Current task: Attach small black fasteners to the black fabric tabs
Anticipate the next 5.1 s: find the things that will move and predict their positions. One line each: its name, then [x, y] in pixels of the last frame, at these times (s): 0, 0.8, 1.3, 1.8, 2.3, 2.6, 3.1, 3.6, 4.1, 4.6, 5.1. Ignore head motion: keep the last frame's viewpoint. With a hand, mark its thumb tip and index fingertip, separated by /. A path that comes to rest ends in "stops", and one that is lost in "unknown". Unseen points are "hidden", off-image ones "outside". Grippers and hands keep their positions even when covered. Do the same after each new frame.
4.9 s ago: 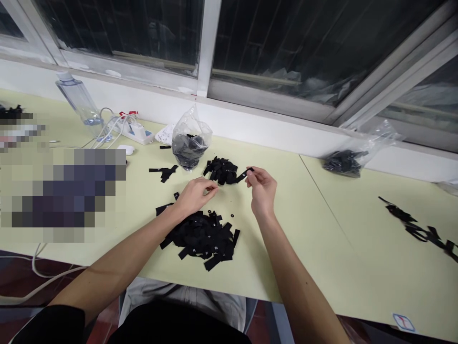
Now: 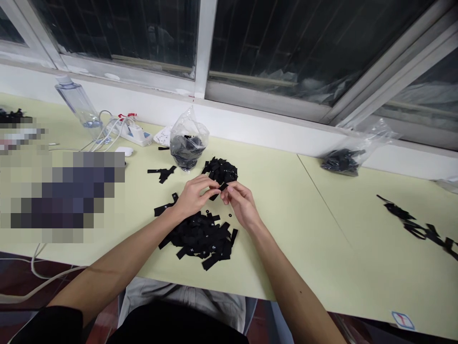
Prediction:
right hand: [229, 189]/[226, 191] [223, 193]/[220, 189] [222, 193]/[220, 190] [225, 193]/[222, 190] [224, 197]/[220, 196] [222, 194]/[219, 197] [224, 193]/[220, 193] [228, 199]/[224, 203] [225, 200]/[220, 203] [222, 195]/[220, 187] [229, 187]/[226, 191]

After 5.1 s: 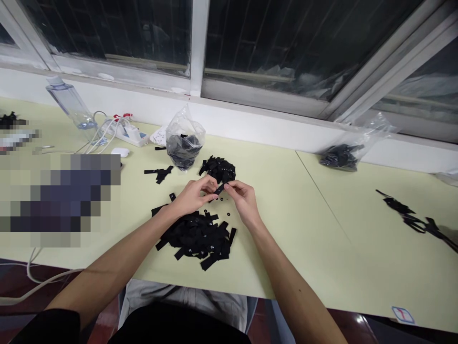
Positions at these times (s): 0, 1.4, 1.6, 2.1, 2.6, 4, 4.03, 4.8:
left hand: [219, 196]/[218, 189] [216, 196]/[223, 183] [215, 196]/[223, 183] [216, 197]/[225, 184] [218, 198]/[227, 185] [216, 199]/[214, 198] [216, 199]/[214, 198] [219, 186]/[219, 187]
right hand: [225, 185]/[224, 190] [220, 191]/[219, 190] [221, 190]/[220, 189] [219, 192]/[219, 192] [219, 190]/[220, 188] [223, 188]/[223, 186] [223, 188]/[223, 186] [219, 193]/[217, 192]

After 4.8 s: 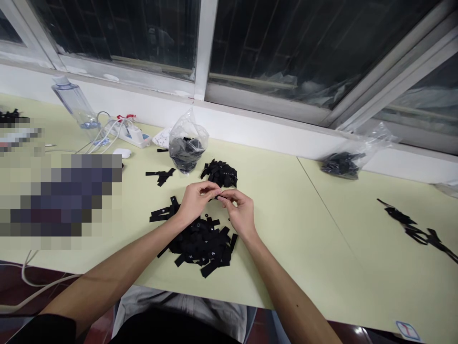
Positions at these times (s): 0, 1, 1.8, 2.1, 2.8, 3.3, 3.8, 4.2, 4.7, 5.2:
black fabric tab: [218, 197] [220, 197] [222, 197] [247, 177] hidden hidden hidden hidden hidden hidden
black fabric tab: [233, 242] [233, 242] [233, 242] [233, 242] [233, 242] [233, 244] [241, 234] [223, 195] [215, 195] [214, 195]
left hand: [221, 191]/[221, 192] [222, 195]/[225, 193] [223, 197]/[223, 191] [224, 200]/[223, 201] [209, 184]/[202, 189] [208, 183]/[193, 192] [218, 192]/[217, 191] [223, 195]/[224, 191] [219, 191]/[216, 187] [216, 190]/[214, 186]
right hand: [221, 198]/[219, 197] [226, 196]/[225, 196] [230, 190]/[228, 193] [251, 177]/[248, 179] [233, 197]/[230, 200] [237, 245]/[233, 246] [251, 232]/[247, 237] [229, 195]/[224, 198] [220, 187]/[215, 185] [221, 190]/[214, 190]

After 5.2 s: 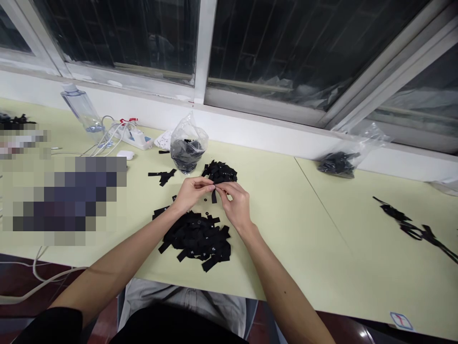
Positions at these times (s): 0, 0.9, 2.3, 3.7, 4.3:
left hand: [216, 188]/[214, 185] [216, 189]/[216, 187] [216, 190]/[214, 185] [216, 191]/[215, 188] [217, 196]/[221, 192]
right hand: [220, 189]/[214, 189] [222, 190]/[215, 188] [219, 192]/[212, 188] [219, 191]/[217, 196] [231, 189]/[228, 191]

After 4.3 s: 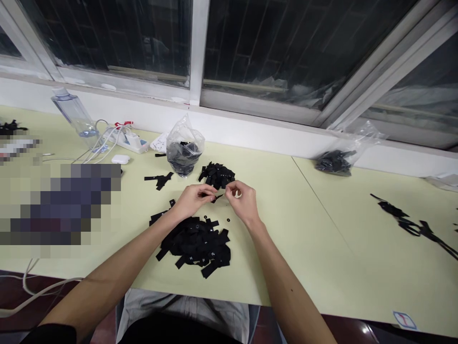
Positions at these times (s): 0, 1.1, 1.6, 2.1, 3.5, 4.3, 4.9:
black fabric tab: [218, 197] [215, 204] [205, 196] [202, 188] [208, 192] [216, 190] [218, 185]
left hand: [215, 198]/[219, 194] [215, 199]/[220, 197] [202, 192]/[211, 197] [199, 189]/[203, 192] [208, 186]/[201, 183] [211, 188]/[214, 189] [215, 191]/[212, 188]

